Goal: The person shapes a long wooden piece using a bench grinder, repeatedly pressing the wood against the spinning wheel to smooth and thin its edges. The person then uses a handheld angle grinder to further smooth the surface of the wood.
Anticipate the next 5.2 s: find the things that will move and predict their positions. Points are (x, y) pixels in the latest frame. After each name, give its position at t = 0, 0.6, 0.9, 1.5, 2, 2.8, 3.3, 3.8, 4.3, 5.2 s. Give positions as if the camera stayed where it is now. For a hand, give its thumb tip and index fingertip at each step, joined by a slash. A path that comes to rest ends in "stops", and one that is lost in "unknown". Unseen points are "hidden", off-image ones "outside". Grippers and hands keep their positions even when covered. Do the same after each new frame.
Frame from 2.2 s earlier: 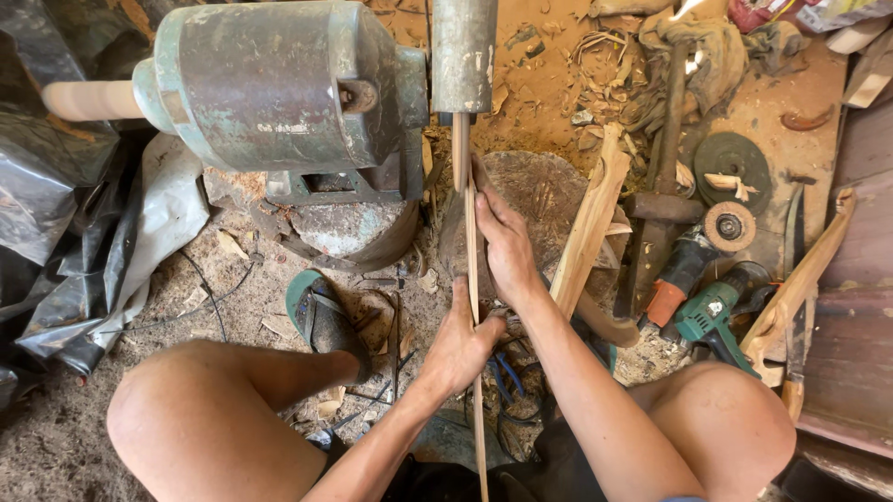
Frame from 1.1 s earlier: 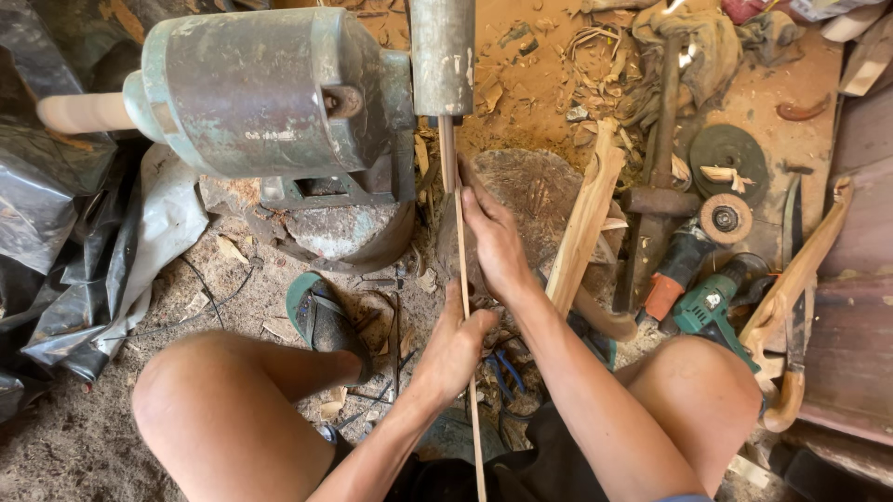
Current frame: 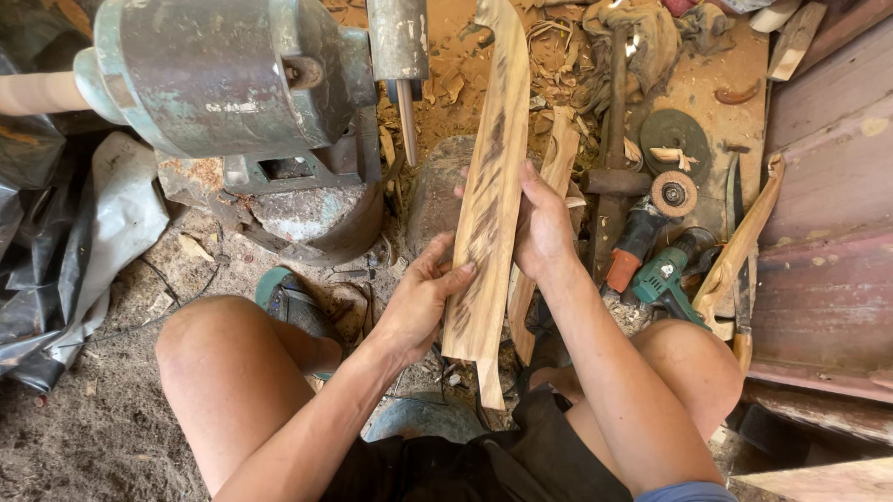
long dark-streaked wooden piece: (493, 195) (499, 164) (523, 171) (552, 179) (549, 174) (563, 161) (555, 153) (550, 151) (465, 136) (461, 197)
left hand: (470, 267)/(472, 238) (461, 274)/(465, 246) (466, 278)/(476, 263) (471, 297)/(478, 263) (469, 294)/(477, 261) (475, 304)/(485, 267) (482, 306)/(488, 264) (481, 303)/(484, 262) (460, 278)/(466, 254) (411, 204)/(416, 200)
right hand: (529, 162)/(488, 152) (514, 188)/(505, 182) (541, 180)/(535, 178) (584, 176)/(568, 169) (578, 178)/(563, 166) (573, 176)/(552, 163) (573, 171)/(552, 156) (575, 166)/(547, 152) (490, 138)/(462, 171) (466, 121)/(455, 123)

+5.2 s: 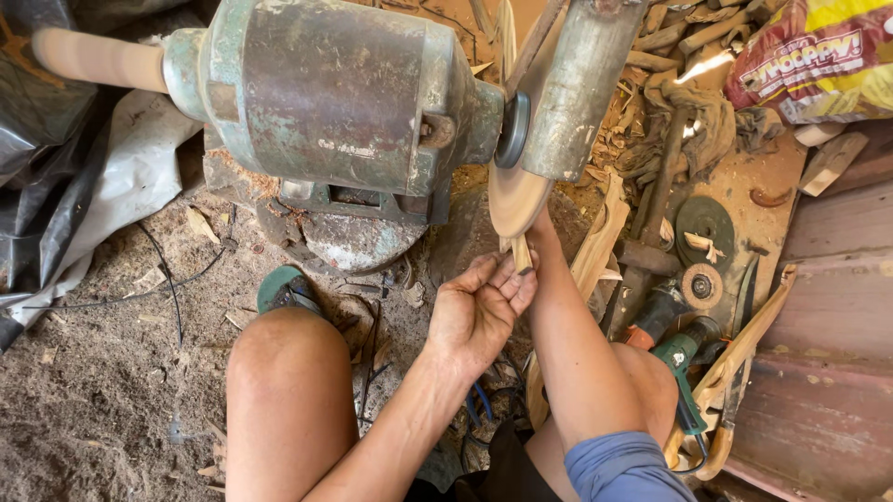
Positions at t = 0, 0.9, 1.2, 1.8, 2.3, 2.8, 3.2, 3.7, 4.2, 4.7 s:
long dark-streaked wooden piece: (518, 245) (503, 239) (492, 247) (485, 224) (482, 217) (482, 217) (486, 216) (493, 265) (585, 245) (588, 193)
left hand: (488, 259)/(498, 258) (456, 232)/(499, 234) (461, 237)/(506, 240) (525, 278)/(520, 272) (518, 263)/(516, 260) (516, 269)/(512, 264) (518, 323)/(509, 313) (528, 446)/(504, 423) (508, 436)/(463, 409) (552, 375)/(508, 300)
right hand: (527, 159)/(514, 156) (515, 139)/(499, 134) (518, 145)/(497, 143) (508, 147)/(493, 132) (502, 148)/(488, 139) (493, 153)/(483, 141) (513, 171)/(481, 189) (541, 236)/(506, 217) (663, 259)/(618, 222) (641, 247)/(600, 211)

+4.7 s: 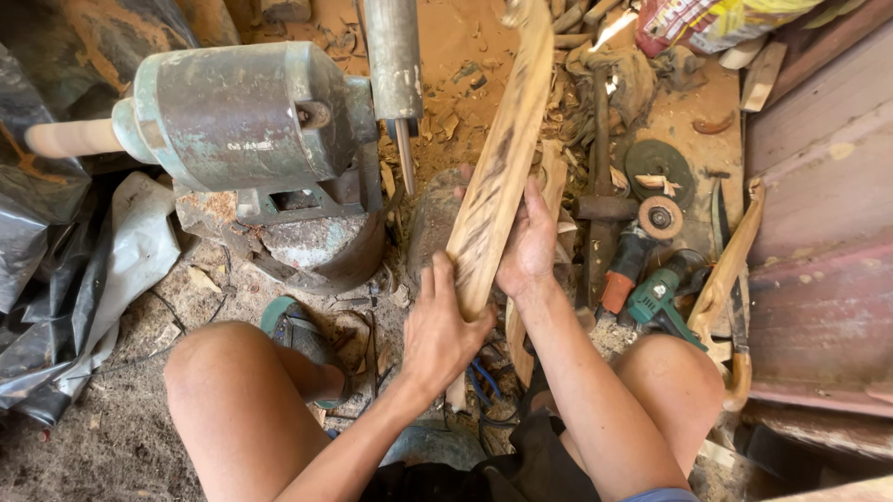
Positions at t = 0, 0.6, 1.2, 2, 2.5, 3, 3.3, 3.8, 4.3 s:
long dark-streaked wooden piece: (505, 160) (432, 234) (451, 261) (470, 215) (463, 225) stops
pale notched wooden piece: (550, 202) (550, 202) (550, 202) (569, 221) (702, 250) (695, 262) stops
orange and black angle grinder: (631, 252) (631, 252) (631, 252) (631, 252) (631, 252) (629, 248) (635, 269) (575, 273) (522, 302)
left hand: (486, 314)/(442, 263) (454, 268)/(427, 252) (444, 332)/(417, 312) (432, 282)/(423, 266) (406, 306)/(397, 299) (437, 339)/(430, 329) (526, 364)/(519, 349) (596, 413)/(562, 336) (516, 399)/(507, 340)
right hand: (534, 184)/(494, 164) (433, 157)/(416, 187) (482, 207)/(448, 210) (553, 284)/(594, 254) (663, 288)/(710, 281) (614, 258)/(620, 264) (626, 279)/(631, 273) (601, 272)/(587, 253) (554, 291)/(528, 277)

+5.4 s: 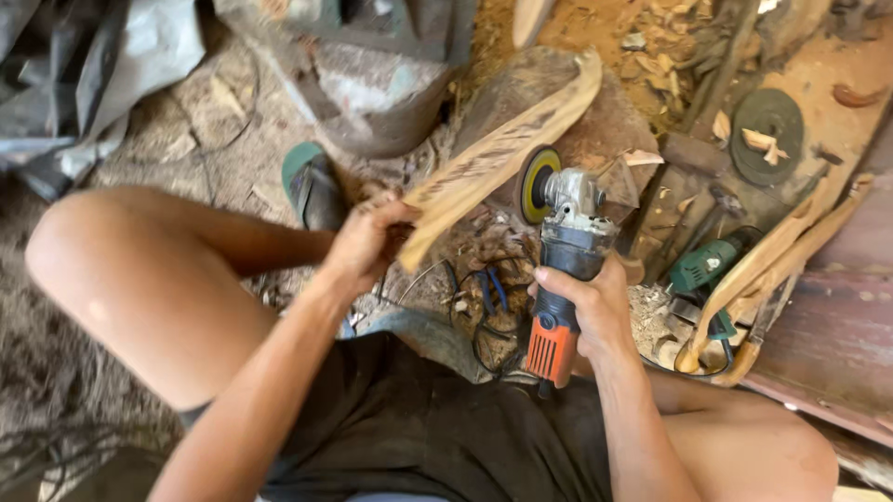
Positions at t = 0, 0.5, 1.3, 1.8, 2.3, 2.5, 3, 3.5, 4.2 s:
long dark-streaked wooden piece: (502, 156) (473, 183) (519, 166) (519, 166) (519, 166) (519, 166) (523, 134) (523, 165) (529, 155)
orange and black angle grinder: (569, 265) (485, 290) (572, 251) (603, 252) (627, 270) (648, 279) (551, 254) (561, 269) (552, 256)
left hand: (411, 210)/(398, 208) (329, 166)/(384, 175) (392, 27)/(361, 83) (397, 20)/(359, 66) (372, 16)/(349, 68) (379, 20)/(353, 69) (415, 194)/(382, 175) (437, 201)/(433, 185) (431, 188)/(441, 191)
right hand: (540, 275)/(552, 256) (481, 298)/(491, 273) (566, 243)/(576, 233) (575, 241)/(580, 235) (577, 257)/(585, 245) (589, 264)/(604, 254) (553, 230)/(552, 222) (554, 252)/(564, 244) (535, 248)/(542, 241)

